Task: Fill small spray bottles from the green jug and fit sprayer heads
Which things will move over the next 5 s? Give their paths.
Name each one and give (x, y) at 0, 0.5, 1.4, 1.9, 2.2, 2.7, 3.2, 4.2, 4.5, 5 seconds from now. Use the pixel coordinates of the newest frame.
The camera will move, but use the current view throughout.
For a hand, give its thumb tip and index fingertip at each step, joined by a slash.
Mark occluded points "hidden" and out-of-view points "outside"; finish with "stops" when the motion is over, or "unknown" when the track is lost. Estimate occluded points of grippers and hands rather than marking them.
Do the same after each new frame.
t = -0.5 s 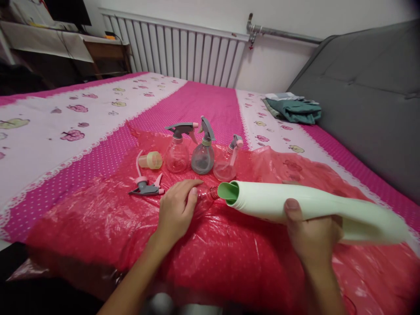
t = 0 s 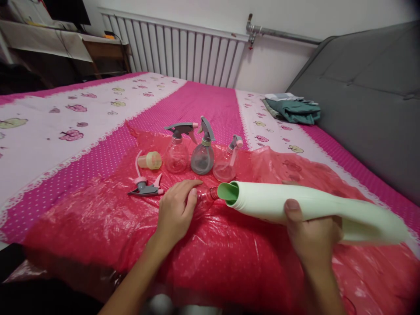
right hand: (287, 197)/(288, 191) (286, 197)/(288, 192) (286, 197)/(287, 190) (285, 196)/(287, 192) (285, 195)/(287, 193) (285, 196)/(287, 192) (286, 195)/(286, 192) (279, 199)/(283, 194) (273, 198)/(283, 191) (273, 199)/(284, 191)

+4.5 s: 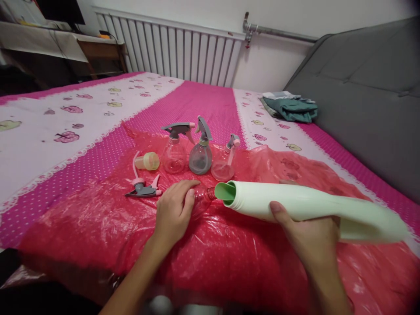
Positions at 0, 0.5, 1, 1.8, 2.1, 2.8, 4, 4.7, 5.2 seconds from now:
pale green jug: (311, 205) (314, 204) (313, 203) (319, 201) (319, 201) (324, 197) (326, 196) stops
right hand: (271, 197)/(281, 190) (271, 198)/(282, 190) (269, 198)/(285, 180) (269, 198)/(285, 178) (270, 198)/(286, 178) (267, 195)/(290, 175) (265, 192)/(287, 173) (265, 192)/(292, 175) (266, 191)/(292, 173)

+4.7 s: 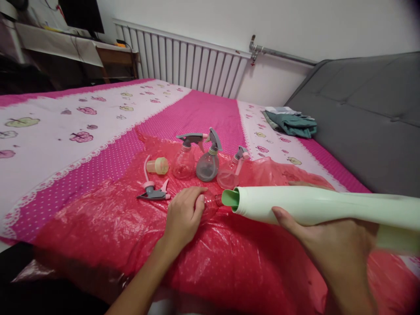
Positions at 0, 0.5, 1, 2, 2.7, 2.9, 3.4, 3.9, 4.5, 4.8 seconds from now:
pale green jug: (331, 208) (330, 207) (328, 207) (320, 207) (306, 211) (304, 210) stops
right hand: (274, 202)/(296, 187) (275, 200)/(297, 185) (273, 202)/(298, 189) (274, 202)/(293, 202) (275, 204)/(285, 201) stops

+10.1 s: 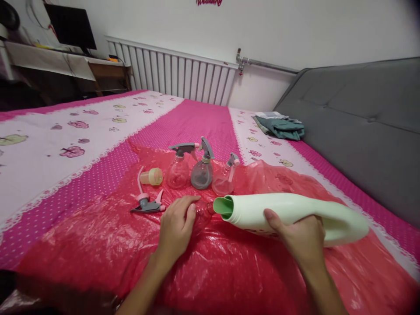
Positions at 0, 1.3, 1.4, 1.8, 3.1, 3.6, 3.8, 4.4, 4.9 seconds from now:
pale green jug: (293, 211) (305, 207) (306, 207) (309, 207) (314, 205) (315, 205) stops
right hand: (265, 207)/(277, 211) (265, 206)/(283, 212) (264, 206)/(284, 211) (264, 206)/(286, 212) (263, 204)/(285, 208) (263, 203)/(286, 206) (264, 203)/(287, 204) (263, 205)/(287, 211) (262, 201)/(287, 206)

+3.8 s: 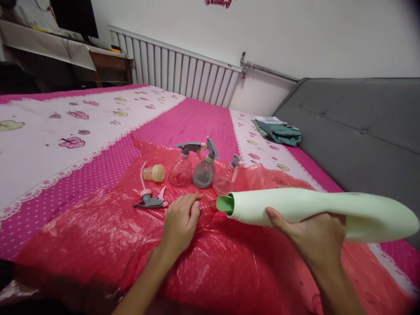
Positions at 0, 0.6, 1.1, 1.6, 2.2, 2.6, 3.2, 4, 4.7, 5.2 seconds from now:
pale green jug: (314, 207) (315, 206) (316, 204) (315, 203) (316, 203) (316, 203) (309, 203) (300, 204) (290, 209) (291, 212)

